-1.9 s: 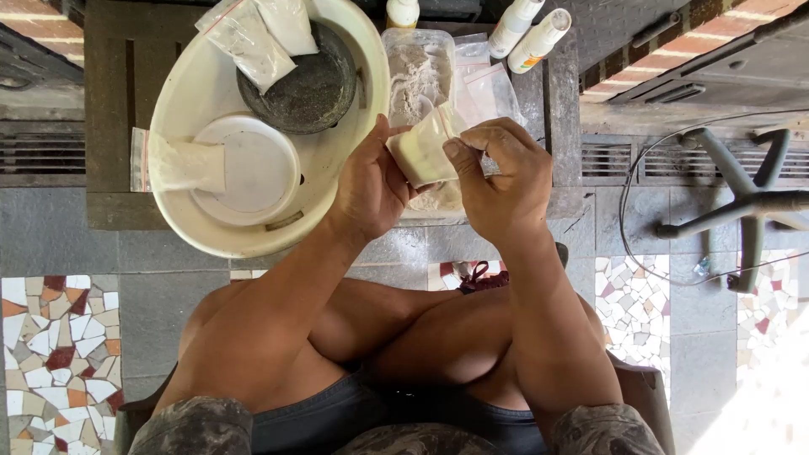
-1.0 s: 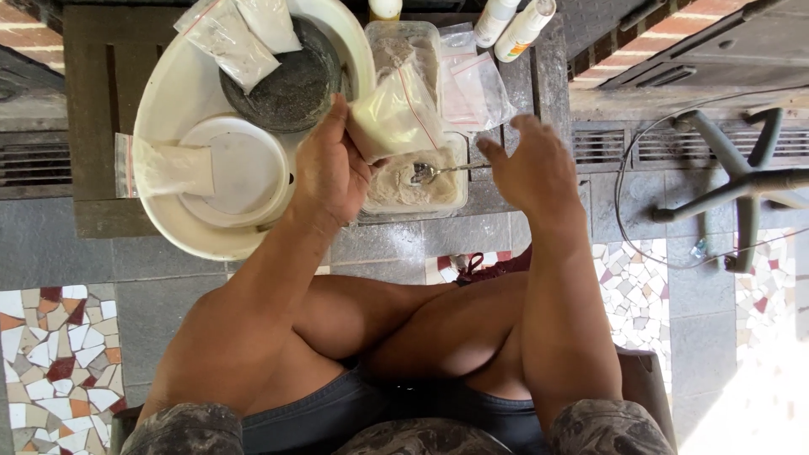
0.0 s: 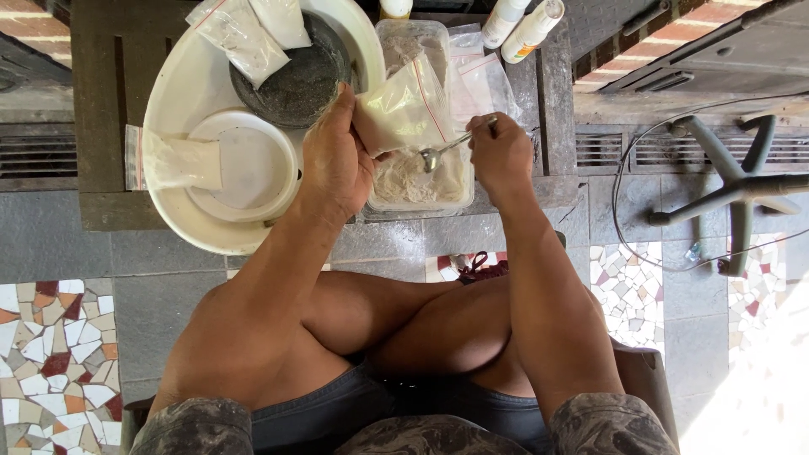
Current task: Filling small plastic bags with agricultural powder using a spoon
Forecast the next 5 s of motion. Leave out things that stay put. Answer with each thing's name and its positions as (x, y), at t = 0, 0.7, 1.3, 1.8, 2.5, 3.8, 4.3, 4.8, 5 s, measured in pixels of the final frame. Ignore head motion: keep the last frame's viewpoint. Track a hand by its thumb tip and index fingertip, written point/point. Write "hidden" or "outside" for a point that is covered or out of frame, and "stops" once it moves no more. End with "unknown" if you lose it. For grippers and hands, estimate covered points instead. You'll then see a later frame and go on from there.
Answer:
small clear zip bag of pale powder: (403, 111) (389, 122) (402, 138) (408, 138) (405, 138) (382, 105) (382, 105) (391, 124) (394, 126)
metal spoon: (456, 142) (630, 98) (670, 86) (633, 92) (671, 94) (437, 150) (492, 128) (613, 97) (628, 92)
left hand: (342, 87)/(360, 87) (345, 91)/(363, 106) (361, 105)/(371, 117) (366, 107)/(375, 113) (363, 102)/(378, 116) (321, 76)/(347, 91) (325, 78)/(353, 90) (345, 92)/(361, 105) (349, 94)/(363, 105)
right hand: (481, 125)/(468, 132) (614, 79)/(588, 105) (612, 73)/(584, 99) (570, 83)/(546, 106) (562, 119)/(550, 130) (456, 128)/(447, 140) (514, 101)/(503, 116) (609, 79)/(586, 102) (616, 75)/(588, 99)

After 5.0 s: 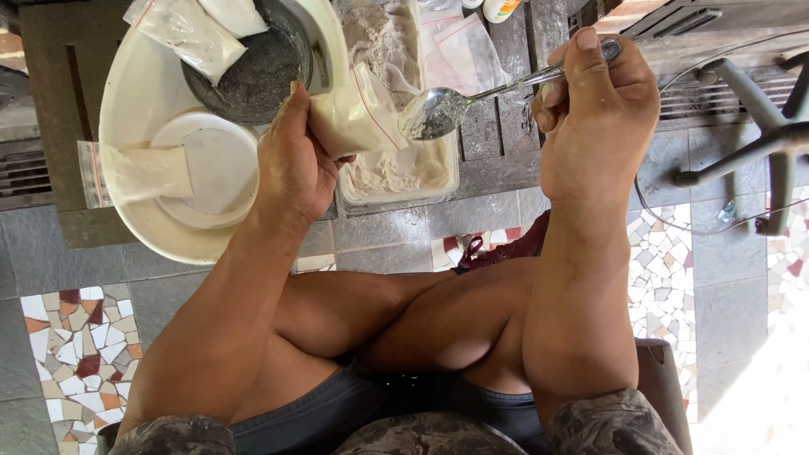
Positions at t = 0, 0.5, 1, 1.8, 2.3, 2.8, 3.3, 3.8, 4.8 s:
small clear zip bag of pale powder: (355, 116) (367, 128) (368, 124) (332, 86) (334, 93) (354, 116) (361, 125) stops
metal spoon: (508, 88) (494, 83) (457, 96) (406, 140) (447, 112) (493, 86) (501, 79) (502, 80) (497, 85)
left hand: (296, 87)/(319, 96) (311, 95)/(331, 102) (312, 99)/(332, 106) (261, 74)/(299, 81) (265, 77)/(302, 86) (300, 91)/(330, 94) (309, 96)/(333, 108) stops
right hand: (588, 34)/(559, 66) (563, 34)/(536, 69) (502, 82)/(492, 81) (421, 111)/(416, 127) (482, 67)/(473, 88) (570, 26)/(546, 57) (583, 19)/(557, 54) (584, 19)/(555, 58) (574, 25)/(549, 58)

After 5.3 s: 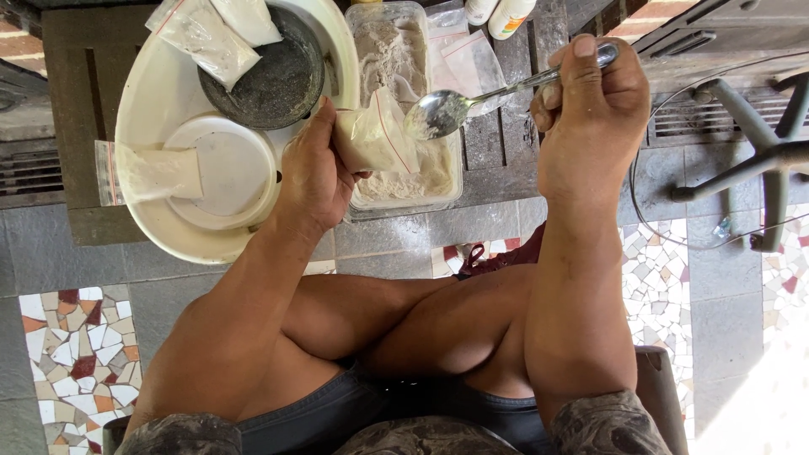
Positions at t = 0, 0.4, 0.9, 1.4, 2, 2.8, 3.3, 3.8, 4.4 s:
small clear zip bag of pale powder: (374, 136) (379, 138) (369, 126) (310, 84) (329, 94) (366, 132) (374, 136) (346, 112) (316, 92)
metal spoon: (509, 90) (497, 91) (458, 103) (455, 105) (418, 139) (507, 78) (434, 100) (482, 83) (386, 156)
left hand: (327, 100)/(346, 115) (331, 100)/(348, 115) (317, 102)/(338, 110) (250, 74)/(288, 75) (265, 74)/(294, 97) (315, 96)/(337, 105) (324, 103)/(342, 121) (290, 92)/(326, 101) (262, 73)/(285, 81)
right hand: (587, 41)/(560, 73) (558, 48)/(534, 74) (505, 96)/(499, 107) (506, 90)/(481, 91) (435, 111)/(428, 125) (580, 29)/(557, 64) (479, 86)/(457, 101) (562, 62)/(544, 70) (398, 129)/(399, 145)

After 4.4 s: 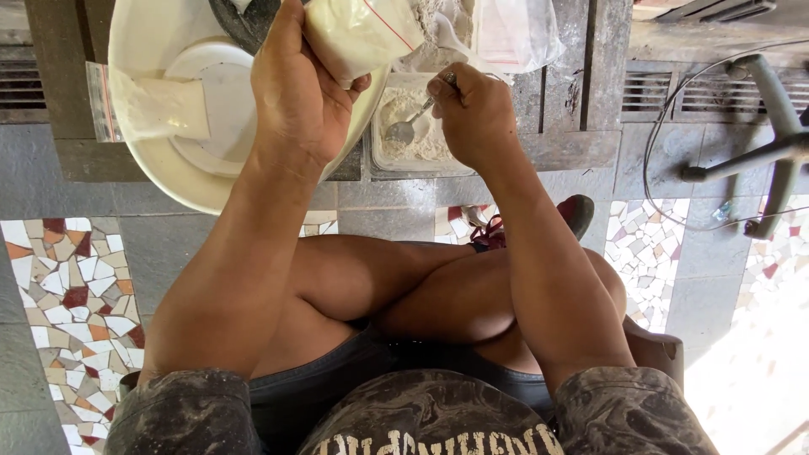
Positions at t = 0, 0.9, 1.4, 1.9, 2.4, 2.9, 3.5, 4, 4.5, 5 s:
small clear zip bag of pale powder: (360, 30) (394, 61) (409, 86) (409, 82) (407, 75) (406, 72) (399, 62) (381, 37) (401, 51) (409, 69)
metal spoon: (421, 111) (663, 30) (660, 19) (696, 29) (646, 57) (741, 113) outside (493, 119) (467, 141) (467, 141)
left hand: outside/(325, 12) (342, 23)/(362, 41) (361, 36)/(375, 50) (359, 39)/(374, 50) (356, 38)/(372, 56) (347, 36)/(369, 59) (337, 29)/(368, 49) (311, 6)/(341, 32) (332, 20)/(353, 46) (346, 32)/(365, 54)
right hand: (438, 82)/(437, 101) outside/(639, 31) outside/(621, 22) (636, 5)/(599, 35) (571, 52)/(550, 60) (607, 48)/(574, 69) (669, 33)/(620, 50) (520, 89)/(506, 92) (532, 54)/(550, 33) (444, 88)/(459, 60)

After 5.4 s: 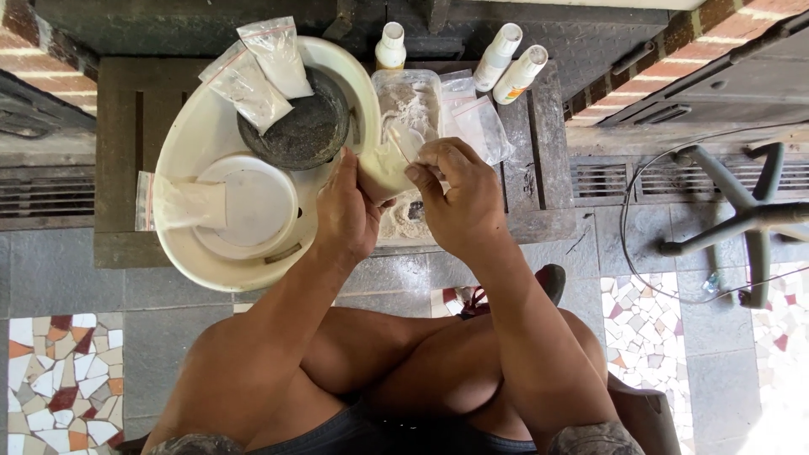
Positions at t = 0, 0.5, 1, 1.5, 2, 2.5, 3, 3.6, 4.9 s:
small clear zip bag of pale powder: (389, 168) (417, 154) (407, 174) (404, 169) (399, 159) (385, 147) (384, 147) (340, 125) (384, 168)
metal spoon: (421, 210) (421, 210) (421, 210) (421, 210) (421, 210) (421, 210) (427, 200) (429, 180) (534, 146)
left hand: (343, 151)/(361, 159) (352, 156)/(373, 160) (359, 162)/(380, 173) (356, 160)/(388, 165) (344, 157)/(371, 157) (326, 133)/(351, 144) (324, 132)/(353, 139) (283, 114)/(311, 124) (339, 143)/(357, 157)
right hand: (411, 165)/(420, 166) (434, 156)/(440, 164) (424, 168)/(430, 178) (421, 165)/(434, 168) (459, 152)/(464, 153) (470, 182)/(483, 157) (463, 183)/(469, 190) (463, 167)/(450, 163) (595, 108)/(569, 134)

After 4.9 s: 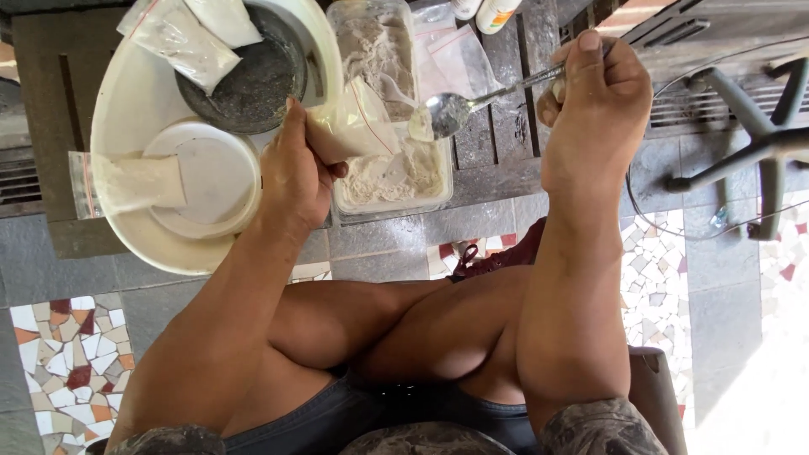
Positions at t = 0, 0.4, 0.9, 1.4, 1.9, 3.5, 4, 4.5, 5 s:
small clear zip bag of pale powder: (350, 126) (369, 140) (370, 136) (341, 112) (308, 146) (335, 91) (336, 92) (322, 87) (318, 86)
metal spoon: (501, 92) (505, 90) (433, 119) (482, 100) (414, 141) (414, 169) (414, 169) (414, 169) (428, 162)
left hand: (291, 102)/(318, 117) (314, 116)/(336, 128) (315, 116)/(335, 130) (280, 103)/(317, 116) (276, 89)/(317, 117) (267, 92)/(300, 94) (268, 94)/(302, 94) (252, 92)/(297, 86) (248, 88)/(288, 85)
right hand: (590, 32)/(558, 69) (566, 37)/(536, 69) (488, 86)/(483, 95) (572, 56)/(547, 68) (451, 110)/(441, 114) unknown

